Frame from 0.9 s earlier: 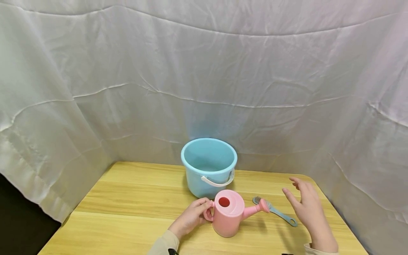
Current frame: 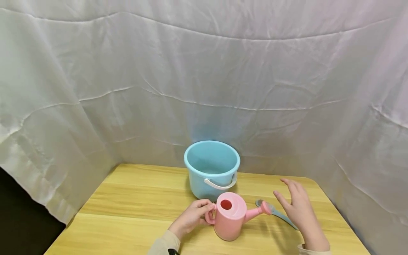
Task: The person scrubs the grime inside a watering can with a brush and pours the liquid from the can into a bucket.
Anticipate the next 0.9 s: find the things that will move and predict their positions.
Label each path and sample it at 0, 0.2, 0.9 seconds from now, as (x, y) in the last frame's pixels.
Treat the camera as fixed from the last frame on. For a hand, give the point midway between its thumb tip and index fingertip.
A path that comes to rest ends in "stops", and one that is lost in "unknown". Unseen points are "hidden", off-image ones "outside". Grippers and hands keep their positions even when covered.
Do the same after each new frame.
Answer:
pink watering can: (230, 217) (228, 215) (221, 211)
left hand: (216, 208) (214, 206) (203, 200)
right hand: (278, 185) (272, 180) (260, 161)

